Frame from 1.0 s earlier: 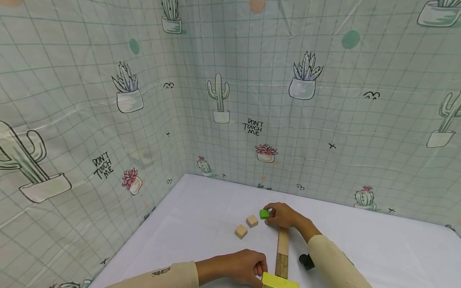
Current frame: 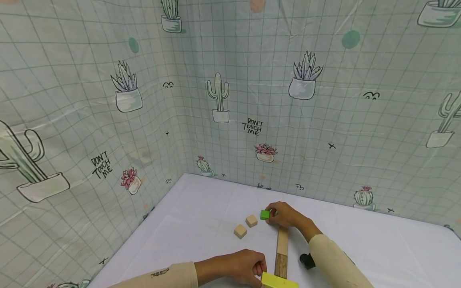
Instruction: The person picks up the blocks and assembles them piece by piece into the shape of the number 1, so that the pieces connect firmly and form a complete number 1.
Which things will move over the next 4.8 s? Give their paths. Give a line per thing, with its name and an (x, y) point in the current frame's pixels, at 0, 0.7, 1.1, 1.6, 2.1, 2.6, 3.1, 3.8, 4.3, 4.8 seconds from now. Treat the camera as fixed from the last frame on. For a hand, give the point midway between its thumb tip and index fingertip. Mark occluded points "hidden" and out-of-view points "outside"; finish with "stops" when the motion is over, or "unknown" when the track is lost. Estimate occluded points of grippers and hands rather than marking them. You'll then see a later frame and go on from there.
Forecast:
small green block: (265, 214) (272, 215) (276, 216) (281, 218) (286, 219) (288, 221) (289, 222) stops
right hand: (267, 215) (274, 216) (278, 218) (283, 219) (287, 221) (289, 222) stops

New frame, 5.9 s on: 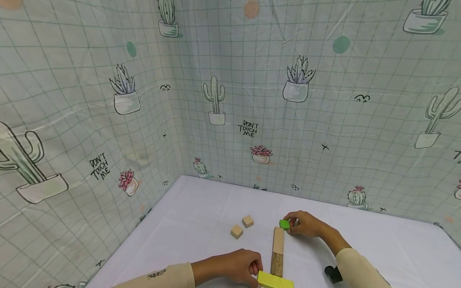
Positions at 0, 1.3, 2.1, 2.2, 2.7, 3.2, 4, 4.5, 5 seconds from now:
left hand: (260, 277) (260, 277) (260, 277) (260, 277) (260, 277) (260, 277) (256, 272) (251, 241) (247, 225)

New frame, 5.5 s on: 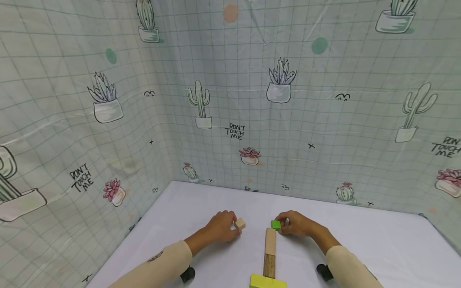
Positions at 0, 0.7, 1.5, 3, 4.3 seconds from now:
small plain wooden block: (241, 223) (241, 224) (241, 224) (244, 224) (257, 223)
left hand: (239, 225) (240, 225) (240, 224) (245, 224) (257, 224)

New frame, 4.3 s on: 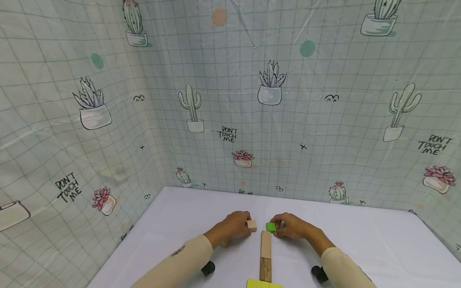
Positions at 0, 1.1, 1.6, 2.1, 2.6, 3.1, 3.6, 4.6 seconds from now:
small plain wooden block: (251, 226) (258, 226) (260, 226) stops
left hand: (252, 227) (258, 228) (260, 228) stops

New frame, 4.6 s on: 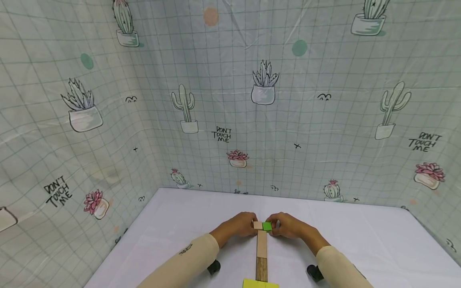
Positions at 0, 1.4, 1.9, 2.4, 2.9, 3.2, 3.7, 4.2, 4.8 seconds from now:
left hand: (258, 227) (254, 226) (245, 228) (235, 232) (227, 239) (223, 241) stops

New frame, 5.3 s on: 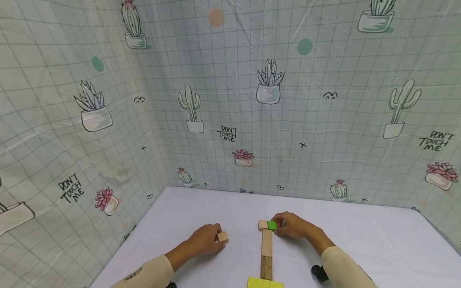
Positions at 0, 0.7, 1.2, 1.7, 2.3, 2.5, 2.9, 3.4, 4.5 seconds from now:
small plain wooden block: (223, 237) (224, 236) (228, 234) (233, 234) (238, 234) (239, 234) (243, 234) (246, 234) (249, 230)
left hand: (225, 239) (227, 238) (230, 237) (236, 236) (240, 236) (241, 235) (245, 236) (247, 235) (251, 232)

